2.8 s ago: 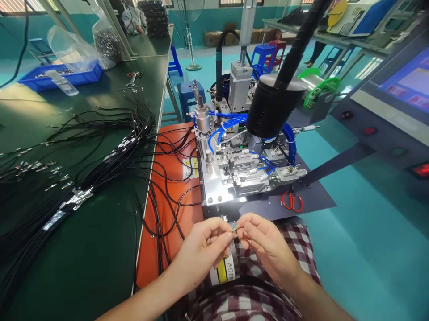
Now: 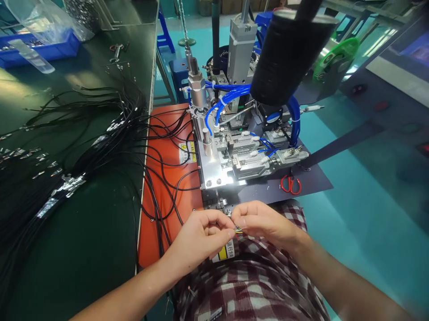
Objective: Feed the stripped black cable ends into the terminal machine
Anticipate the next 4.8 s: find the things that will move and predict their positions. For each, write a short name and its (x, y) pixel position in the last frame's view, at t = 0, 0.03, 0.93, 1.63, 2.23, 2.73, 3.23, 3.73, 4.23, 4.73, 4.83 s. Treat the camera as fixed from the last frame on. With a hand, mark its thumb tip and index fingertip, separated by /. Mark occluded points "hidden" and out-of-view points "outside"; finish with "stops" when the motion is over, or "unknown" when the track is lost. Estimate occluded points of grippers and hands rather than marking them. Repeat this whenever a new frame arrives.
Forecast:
black cable with stripped end: (237, 229) (237, 229) (226, 213) (227, 213) (228, 213) (225, 202) stops
left hand: (238, 233)/(234, 235) (238, 233)/(234, 235) (229, 213)/(223, 222) (229, 215)/(226, 218) (229, 215)/(225, 215) (214, 211)/(226, 206) (211, 211)/(225, 205) stops
right hand: (234, 222)/(239, 230) (234, 222)/(239, 230) (228, 211)/(232, 219) (229, 211)/(234, 222) (230, 209)/(236, 219) (229, 198)/(234, 206) stops

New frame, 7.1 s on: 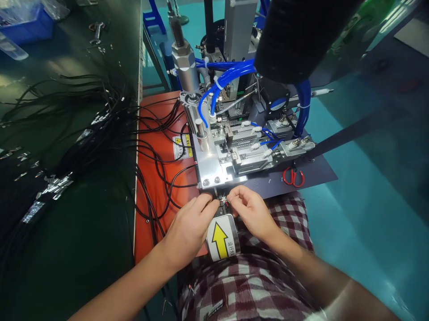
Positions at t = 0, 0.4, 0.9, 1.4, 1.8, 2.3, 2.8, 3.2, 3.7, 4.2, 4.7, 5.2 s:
black cable with stripped end: (223, 202) (222, 201) (222, 202) (222, 201) (222, 201) (222, 201) (224, 199) (209, 206) (209, 206) hidden hidden hidden
black cable with stripped end: hidden hidden hidden hidden hidden hidden hidden hidden hidden (174, 286) (193, 251) (211, 247)
left hand: (209, 210)/(220, 207) (211, 209)/(219, 207) (212, 211)/(218, 209) (213, 211)/(219, 207) (212, 211)/(218, 206) (207, 217)/(217, 208) (213, 212)/(221, 202) (186, 228)/(200, 210) (185, 229)/(197, 209) (180, 242)/(192, 237) (173, 254)/(182, 262) (205, 259)/(204, 270)
right hand: (228, 195)/(231, 203) (229, 194)/(230, 201) (229, 197)/(229, 202) (226, 205)/(228, 211) (230, 200)/(231, 207) (226, 194)/(230, 203) (225, 193)/(229, 203) (225, 197)/(229, 205) (257, 201)/(251, 205) (270, 216)/(266, 220) (223, 265)/(217, 255) (219, 243)/(221, 255)

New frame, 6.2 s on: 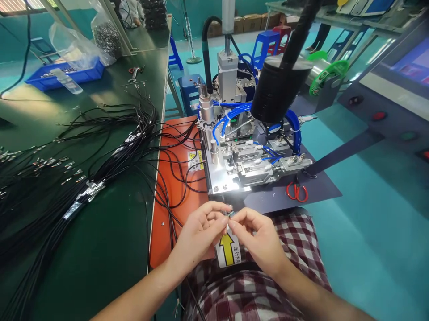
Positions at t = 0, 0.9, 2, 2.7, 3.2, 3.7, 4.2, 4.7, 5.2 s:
black cable with stripped end: (229, 215) (228, 222) (230, 228) (228, 225) (226, 224) (227, 224) (226, 225) (227, 228) (224, 224)
left hand: (233, 217)/(232, 214) (230, 220)/(222, 218) (235, 230)/(227, 231) (230, 227)/(222, 222) (228, 223)/(221, 219) (228, 222)/(221, 218) (230, 227)/(221, 221) (232, 230)/(225, 233) (226, 222)/(223, 225)
right hand: (228, 221)/(232, 232) (233, 216)/(238, 223) (232, 222)/(233, 230) (233, 222)/(233, 226) (228, 222)/(231, 227) (231, 221)/(234, 226) (228, 226)/(233, 233) (227, 224)/(232, 228) (223, 228)/(228, 238)

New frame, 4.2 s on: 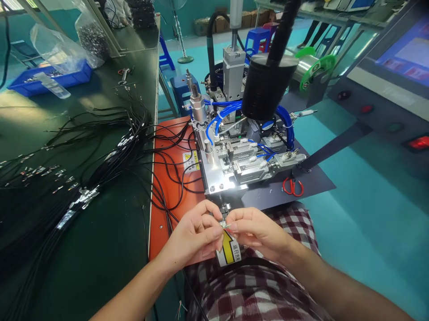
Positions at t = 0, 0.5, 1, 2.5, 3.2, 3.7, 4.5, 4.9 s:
black cable with stripped end: (224, 225) (225, 227) (222, 224) (223, 222) (223, 223) (224, 223) (231, 213) (229, 206)
left hand: (227, 226)/(219, 221) (230, 229)/(223, 233) (224, 222)/(221, 225) (223, 219)/(221, 226) (223, 219)/(221, 227) (225, 222)/(222, 226) (222, 216)/(229, 214) (218, 216)/(227, 207)
right hand: (226, 226)/(231, 233) (224, 224)/(230, 228) (221, 228)/(227, 237) (223, 220)/(229, 227) (226, 220)/(229, 227) (227, 219)/(229, 227) (234, 207)/(240, 215) (233, 201)/(238, 210)

